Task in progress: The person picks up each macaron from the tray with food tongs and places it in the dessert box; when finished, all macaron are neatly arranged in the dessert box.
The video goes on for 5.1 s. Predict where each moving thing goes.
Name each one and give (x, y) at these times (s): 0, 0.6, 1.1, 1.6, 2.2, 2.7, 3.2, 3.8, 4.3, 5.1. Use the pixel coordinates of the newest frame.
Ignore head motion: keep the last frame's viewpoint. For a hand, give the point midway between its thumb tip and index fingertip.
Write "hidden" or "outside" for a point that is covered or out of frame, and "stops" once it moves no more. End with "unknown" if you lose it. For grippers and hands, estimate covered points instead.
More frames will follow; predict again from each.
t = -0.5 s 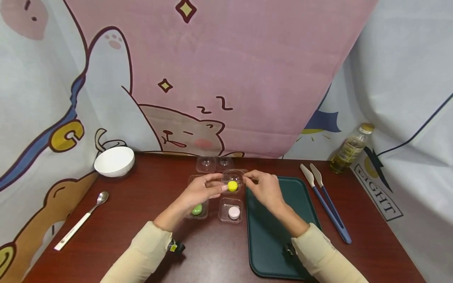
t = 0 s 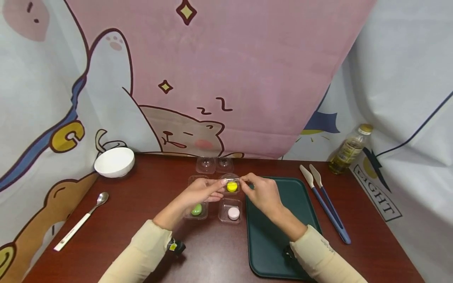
clear plastic domed lid: (233, 182) (232, 185) (231, 189) (231, 197) (229, 208) (229, 210) (230, 210) stops
left hand: (229, 183) (227, 183) (230, 189) (230, 196) (227, 208) (227, 209) (228, 211) (228, 212) (230, 209) (230, 213)
right hand: (246, 181) (242, 188) (241, 190) (243, 198) (240, 211) stops

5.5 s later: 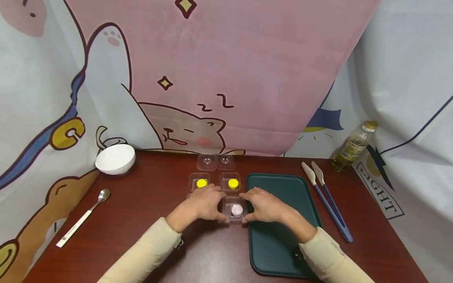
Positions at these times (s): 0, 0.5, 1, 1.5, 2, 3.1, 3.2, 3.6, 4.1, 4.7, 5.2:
clear plastic domed lid: (207, 162) (207, 162) (207, 162) (207, 162) (207, 162) (207, 162) (207, 162) (207, 162) (206, 163) (201, 163) (197, 160)
left hand: (232, 211) (232, 212) (231, 213) (229, 205) (220, 182) (195, 160) (198, 161) (203, 163) (203, 164) (196, 164) (191, 160)
right hand: (246, 209) (245, 211) (246, 210) (245, 209) (246, 196) (242, 180) (241, 180) (239, 181) stops

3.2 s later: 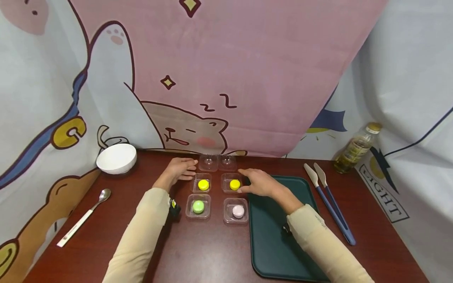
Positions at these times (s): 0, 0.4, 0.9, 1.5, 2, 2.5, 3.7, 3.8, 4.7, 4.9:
clear plastic domed lid: (208, 163) (208, 163) (208, 163) (203, 163) (199, 160) (211, 159) (231, 163) (232, 163) (238, 161) (238, 161)
left hand: (199, 161) (205, 163) (205, 165) (197, 164) (193, 160) (206, 161) (225, 163) (226, 163) (237, 164) (238, 164)
right hand: (243, 181) (241, 182) (240, 182) (240, 183) (239, 183) (239, 184) (247, 174) (248, 170) (251, 161) (251, 160)

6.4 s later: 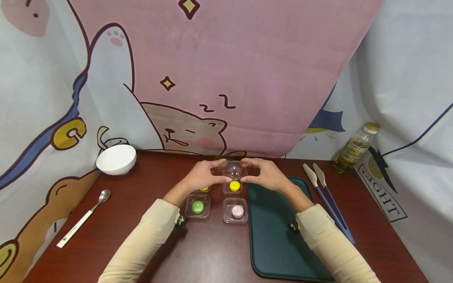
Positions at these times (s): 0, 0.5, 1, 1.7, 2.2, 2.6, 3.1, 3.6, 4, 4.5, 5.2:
clear plastic domed lid: (234, 171) (233, 175) (232, 179) (231, 182) stops
left hand: (234, 170) (233, 174) (230, 178) (231, 185) (228, 190) (228, 190) (228, 191) (227, 191) (226, 182) (203, 176) (201, 181)
right hand: (246, 170) (245, 174) (242, 178) (242, 182) (242, 184) (242, 183) (242, 185) (242, 185) (240, 182) (240, 163) (238, 165)

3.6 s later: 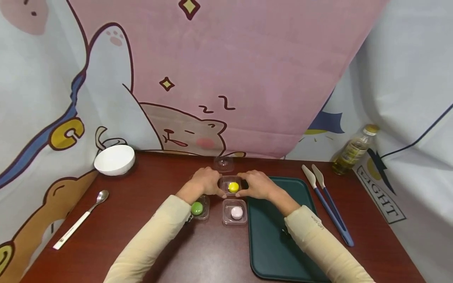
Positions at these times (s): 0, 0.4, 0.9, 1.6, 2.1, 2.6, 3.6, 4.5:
left hand: (226, 192) (225, 183) (202, 177) (200, 182) stops
right hand: (241, 186) (239, 183) (240, 164) (238, 166) (235, 166) (238, 163) (234, 163) (235, 160)

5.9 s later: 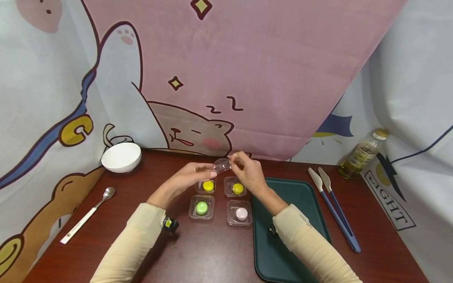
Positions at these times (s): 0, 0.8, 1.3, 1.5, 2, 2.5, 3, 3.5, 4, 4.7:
clear plastic domed lid: (222, 166) (214, 170) (210, 174) (208, 176) (207, 179) (207, 181) stops
left hand: (220, 171) (213, 172) (209, 174) (207, 175) (206, 178) (206, 179) (205, 179) (205, 182) stops
right hand: (237, 162) (227, 172) (223, 174) (221, 175) (218, 178) (218, 176) (218, 180) (217, 183) stops

